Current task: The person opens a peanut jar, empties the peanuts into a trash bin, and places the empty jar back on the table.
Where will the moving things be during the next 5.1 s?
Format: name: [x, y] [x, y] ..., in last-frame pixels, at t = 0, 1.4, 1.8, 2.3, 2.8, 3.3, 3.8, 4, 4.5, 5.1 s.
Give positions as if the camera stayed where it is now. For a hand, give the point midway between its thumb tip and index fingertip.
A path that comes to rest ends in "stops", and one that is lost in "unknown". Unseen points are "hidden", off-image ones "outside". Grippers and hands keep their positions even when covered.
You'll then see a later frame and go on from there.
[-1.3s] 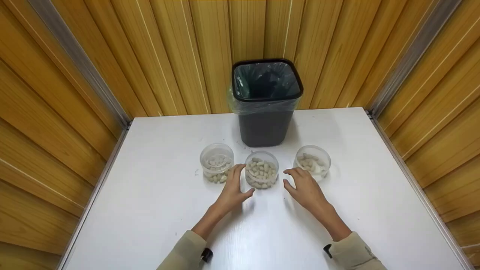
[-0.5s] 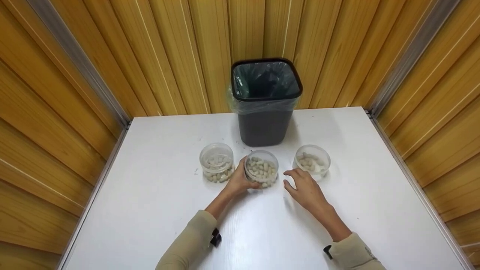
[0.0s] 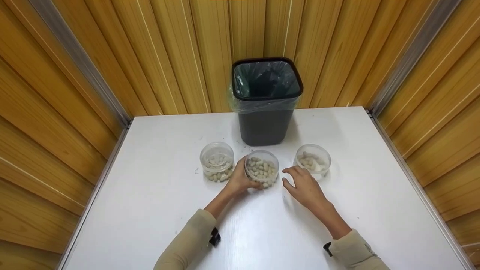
clear plastic peanut jar: [262, 173] [261, 174] [261, 174] [262, 174] [257, 164] [252, 159] [251, 160] [251, 160] [252, 158] [254, 154]
clear round jar lid: [263, 164] [265, 167] [266, 168] [269, 170] [266, 159] [264, 155] [263, 156] [263, 155] [264, 155] [267, 151]
left hand: [260, 173] [263, 174] [264, 175] [266, 177] [262, 167] [261, 164] [261, 164] [261, 163] [260, 163] [264, 156]
right hand: [287, 178] [272, 160] [270, 157] [273, 154] [271, 152] [260, 145] [260, 148] [259, 148] [258, 151] [262, 153]

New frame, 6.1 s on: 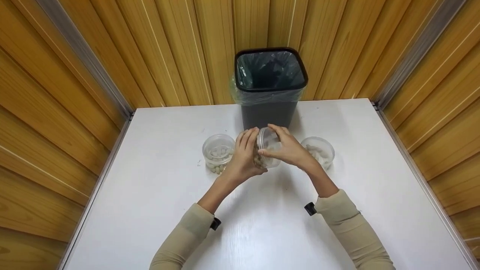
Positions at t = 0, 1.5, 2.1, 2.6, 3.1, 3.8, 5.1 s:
clear plastic peanut jar: [257, 150] [257, 150] [258, 148] [255, 142] [258, 147] [255, 145] [240, 147]
left hand: [267, 153] [267, 154] [265, 149] [264, 146] [265, 148] [263, 149] [241, 149]
right hand: [268, 140] [271, 134] [264, 139] [270, 129] [264, 139] [264, 135] [278, 144]

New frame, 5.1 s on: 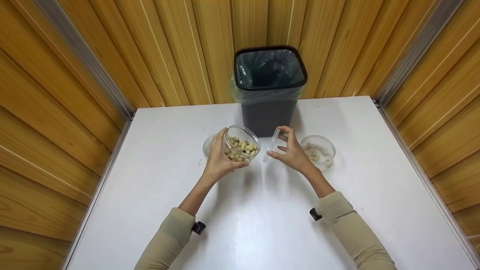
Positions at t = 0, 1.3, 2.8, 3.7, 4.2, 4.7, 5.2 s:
clear plastic peanut jar: [240, 146] [241, 144] [240, 148] [234, 147] [234, 147] [234, 146] [227, 134]
clear round jar lid: [273, 144] [273, 157] [278, 158] stops
left hand: [241, 148] [242, 147] [242, 150] [235, 149] [235, 149] [235, 149] [229, 135]
right hand: [278, 142] [281, 156] [301, 123] [305, 78] [305, 80] [308, 79] [309, 80]

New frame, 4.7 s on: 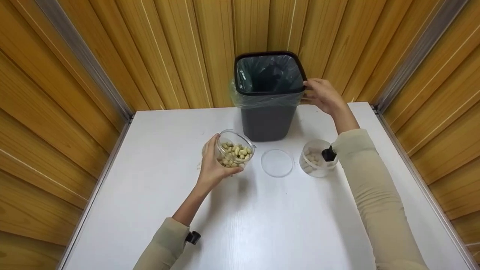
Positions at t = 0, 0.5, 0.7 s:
clear plastic peanut jar: [233, 150] [227, 138] [223, 121]
left hand: [234, 153] [228, 139] [224, 124]

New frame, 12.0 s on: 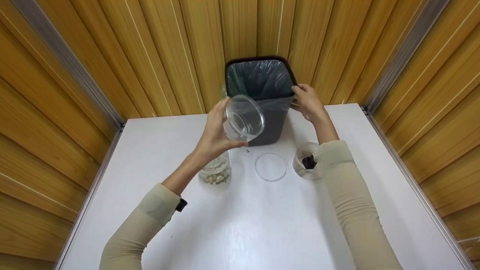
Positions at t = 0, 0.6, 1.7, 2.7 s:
clear plastic peanut jar: [242, 120] [249, 163] [244, 173] [240, 163]
left hand: [243, 124] [250, 166] [244, 175] [239, 168]

